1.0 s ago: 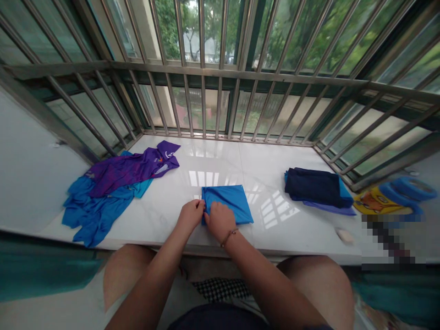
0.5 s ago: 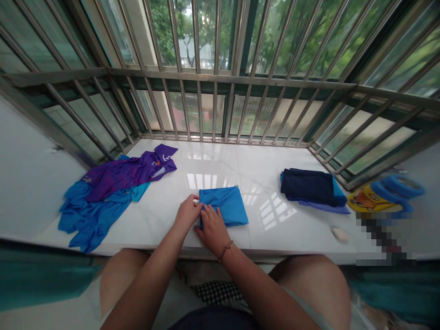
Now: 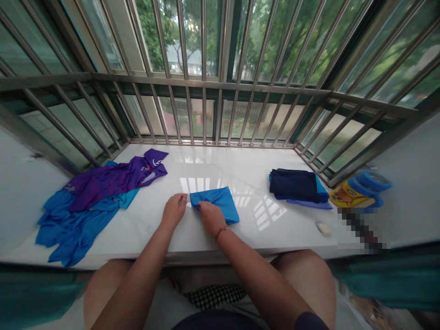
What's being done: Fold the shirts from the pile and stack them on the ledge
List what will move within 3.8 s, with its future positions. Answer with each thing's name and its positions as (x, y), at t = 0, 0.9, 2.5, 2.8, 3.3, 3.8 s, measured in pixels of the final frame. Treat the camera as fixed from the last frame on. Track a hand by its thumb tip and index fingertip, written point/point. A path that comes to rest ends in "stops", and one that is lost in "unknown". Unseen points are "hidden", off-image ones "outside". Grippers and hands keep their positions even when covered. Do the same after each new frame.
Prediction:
folded blue shirt: (217, 204) (292, 181) (297, 184) stops
purple shirt with pink striped sleeve: (118, 180) (118, 180) (214, 227) (213, 226) (188, 217) (220, 232)
left hand: (185, 197)/(188, 196) (187, 196)/(187, 200) (244, 298)/(249, 287) (188, 229)/(187, 214) (167, 195)/(160, 189) (233, 274)/(231, 273)
right hand: (201, 206)/(197, 205) (315, 181)/(316, 178) (260, 233)/(243, 219) (258, 231)/(245, 219) (202, 272)/(194, 247) (211, 198)/(205, 195)

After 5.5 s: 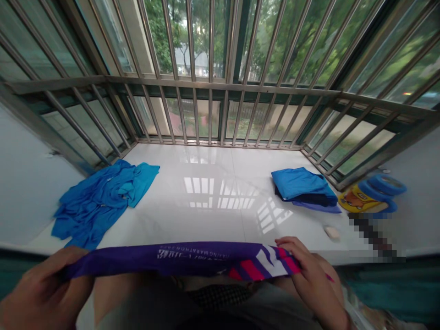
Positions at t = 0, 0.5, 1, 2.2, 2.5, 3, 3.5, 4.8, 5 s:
purple shirt with pink striped sleeve: (189, 259) (210, 220) (217, 208) (213, 223) (212, 220) (216, 221) (215, 217) stops
right hand: (286, 261)/(275, 253) (270, 157)/(270, 160) (234, 205)/(235, 194) (266, 189)/(261, 183) (259, 189)/(262, 188) (269, 181)/(272, 185) (259, 183)/(261, 182) (255, 199)/(255, 202) (255, 199)/(255, 202)

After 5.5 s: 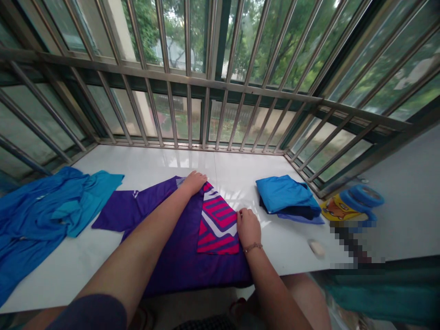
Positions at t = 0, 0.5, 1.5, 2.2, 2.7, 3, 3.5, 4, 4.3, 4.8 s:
purple shirt with pink striped sleeve: (189, 237) (193, 240) (194, 234) (199, 240) (201, 239) (201, 239) (200, 240) (201, 237) stops
left hand: (203, 181)/(208, 181) (223, 198)/(221, 186) (109, 217)/(109, 226) (138, 247)/(140, 232) (141, 237)/(153, 227) (139, 240)/(150, 230) (140, 239)/(151, 232) (163, 234)/(172, 225) (168, 232)/(171, 215) (176, 216)/(179, 203)
right hand: (240, 212)/(239, 215) (243, 211)/(243, 214) (182, 261)/(181, 242) (188, 256)/(190, 234) (176, 243)/(173, 243) (182, 245)/(187, 241) (192, 248)/(192, 246) (189, 253)/(189, 249) (191, 251)/(191, 249) (192, 251)/(191, 253)

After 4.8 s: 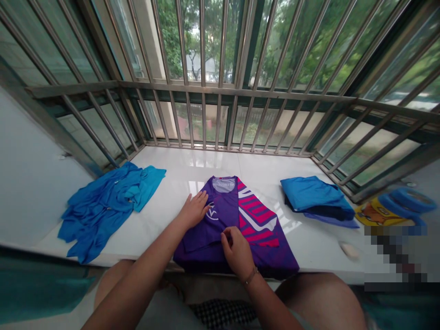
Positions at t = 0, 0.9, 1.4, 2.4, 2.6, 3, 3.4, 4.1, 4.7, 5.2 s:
purple shirt with pink striped sleeve: (228, 224) (230, 223) (229, 223) (221, 223) (221, 223) (220, 224) (221, 224) (219, 235) stops
left hand: (208, 206)/(210, 196) (198, 185)/(200, 179) (199, 224)/(201, 210) (206, 242)/(208, 220) (209, 230)/(210, 217) (208, 177)/(204, 179) (209, 178)/(206, 179) (193, 243)/(197, 243) (200, 219)/(200, 213) (196, 230)/(196, 222)
right hand: (224, 234)/(223, 236) (214, 248)/(214, 239) (190, 274)/(193, 243) (229, 250)/(228, 227) (226, 246)/(226, 226) (236, 181)/(239, 179) (232, 176)/(235, 177) (243, 249)/(239, 247) (231, 225)/(230, 216) (242, 237)/(238, 232)

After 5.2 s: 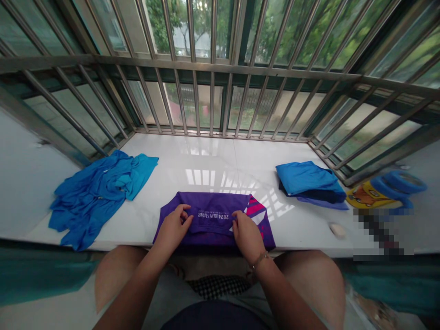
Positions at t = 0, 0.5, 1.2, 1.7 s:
left hand: (191, 216)/(190, 209) (191, 223)/(191, 218) (187, 220)/(188, 216) (190, 205)/(190, 194)
right hand: (236, 221)/(233, 216) (241, 211)/(239, 205) (232, 225)/(232, 223) (232, 205)/(235, 192)

